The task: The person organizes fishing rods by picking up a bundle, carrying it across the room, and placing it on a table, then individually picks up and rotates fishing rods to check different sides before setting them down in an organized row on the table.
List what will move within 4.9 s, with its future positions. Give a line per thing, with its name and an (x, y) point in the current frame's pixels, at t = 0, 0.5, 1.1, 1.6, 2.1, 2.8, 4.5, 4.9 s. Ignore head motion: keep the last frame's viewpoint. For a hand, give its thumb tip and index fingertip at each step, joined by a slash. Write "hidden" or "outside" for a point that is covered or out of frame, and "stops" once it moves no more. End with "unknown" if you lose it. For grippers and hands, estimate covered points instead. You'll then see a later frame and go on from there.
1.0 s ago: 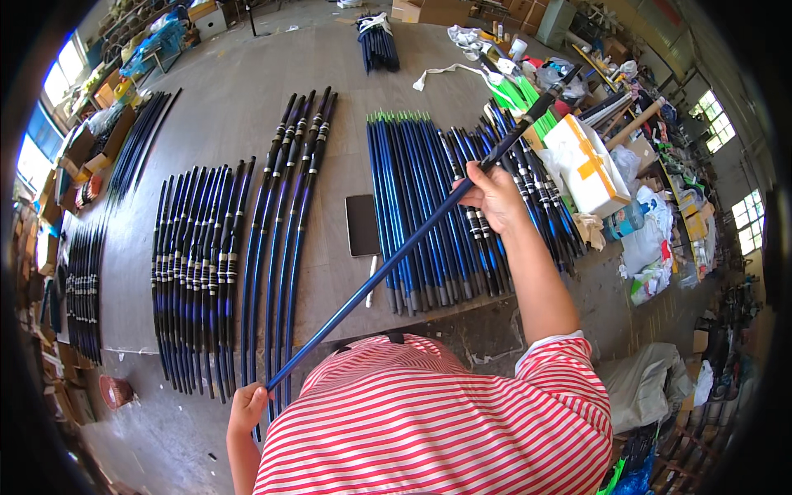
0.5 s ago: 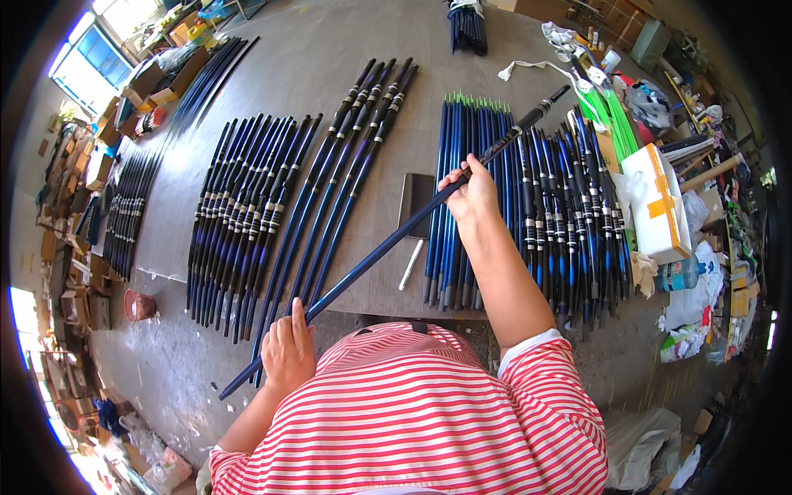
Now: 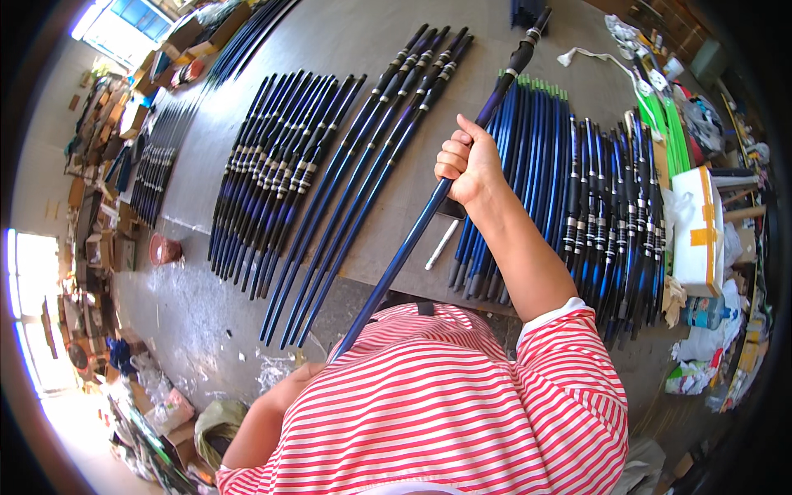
blue fishing rod with black handle: (445, 186) (421, 174) (401, 179) (371, 233) stops
left hand: (333, 371)/(341, 371) (353, 310)/(344, 310) (352, 300)/(339, 299) (346, 293)/(334, 285) (338, 292)/(327, 287) (323, 354)/(315, 357) (429, 365)/(425, 351) (426, 345)/(426, 334)
right hand: (461, 114)/(470, 141) (434, 127)/(430, 138) (450, 231)/(446, 236) (483, 276)/(482, 276) (454, 246)/(455, 242) (468, 244)/(473, 239) (445, 296)/(431, 277) (445, 294)/(427, 275)

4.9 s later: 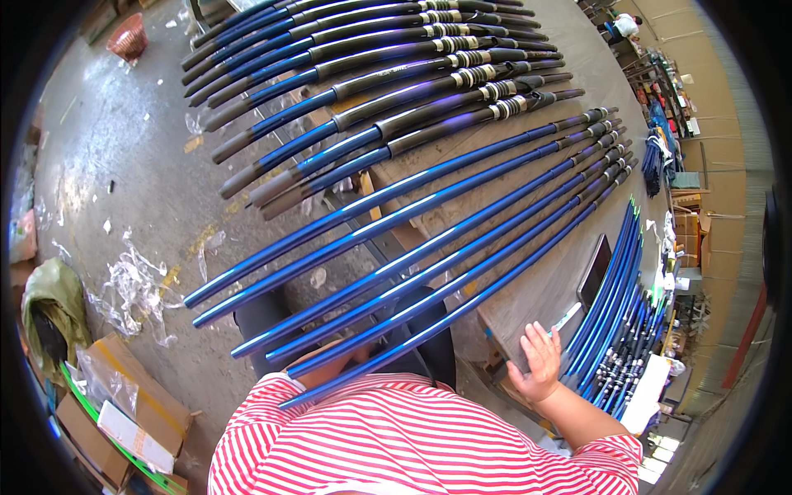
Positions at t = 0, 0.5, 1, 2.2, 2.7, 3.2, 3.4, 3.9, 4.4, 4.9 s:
blue fishing rod with black handle: (526, 262) (526, 262) (526, 262) (526, 262) (526, 262) (526, 262) (526, 262) (526, 262) (569, 271) (583, 291)
blue fishing rod with black handle: (510, 247) (510, 247) (510, 247) (510, 247) (510, 247) (510, 247) (510, 247) (510, 247) (563, 251) (573, 271)
blue fishing rod with black handle: (497, 231) (497, 231) (497, 231) (497, 231) (497, 231) (497, 231) (497, 231) (497, 231) (557, 233) (567, 252)
blue fishing rod with black handle: (483, 215) (483, 215) (483, 215) (483, 215) (483, 215) (483, 215) (483, 215) (483, 215) (547, 212) (556, 229)
blue fishing rod with black handle: (458, 188) (458, 188) (458, 188) (458, 188) (458, 188) (458, 188) (458, 188) (458, 188) (458, 188) (519, 179)
blue fishing rod with black handle: (445, 168) (445, 168) (445, 168) (445, 168) (445, 168) (445, 168) (445, 168) (445, 168) (445, 168) (523, 171)
left hand: (360, 370)/(360, 355) (360, 320)/(353, 308) (344, 322)/(341, 317) (345, 316)/(343, 315) (341, 316)/(340, 316) (343, 315)/(341, 313) (353, 315)/(352, 314) (340, 301)/(343, 297) (204, 271)/(234, 226) (221, 315)/(234, 276)
right hand: (511, 363)/(523, 338) (512, 345)/(525, 333) (490, 331)/(506, 328) (545, 448)/(545, 437) outside outside outside (440, 340)/(472, 288) (404, 241)/(420, 167) (386, 274)/(393, 194)

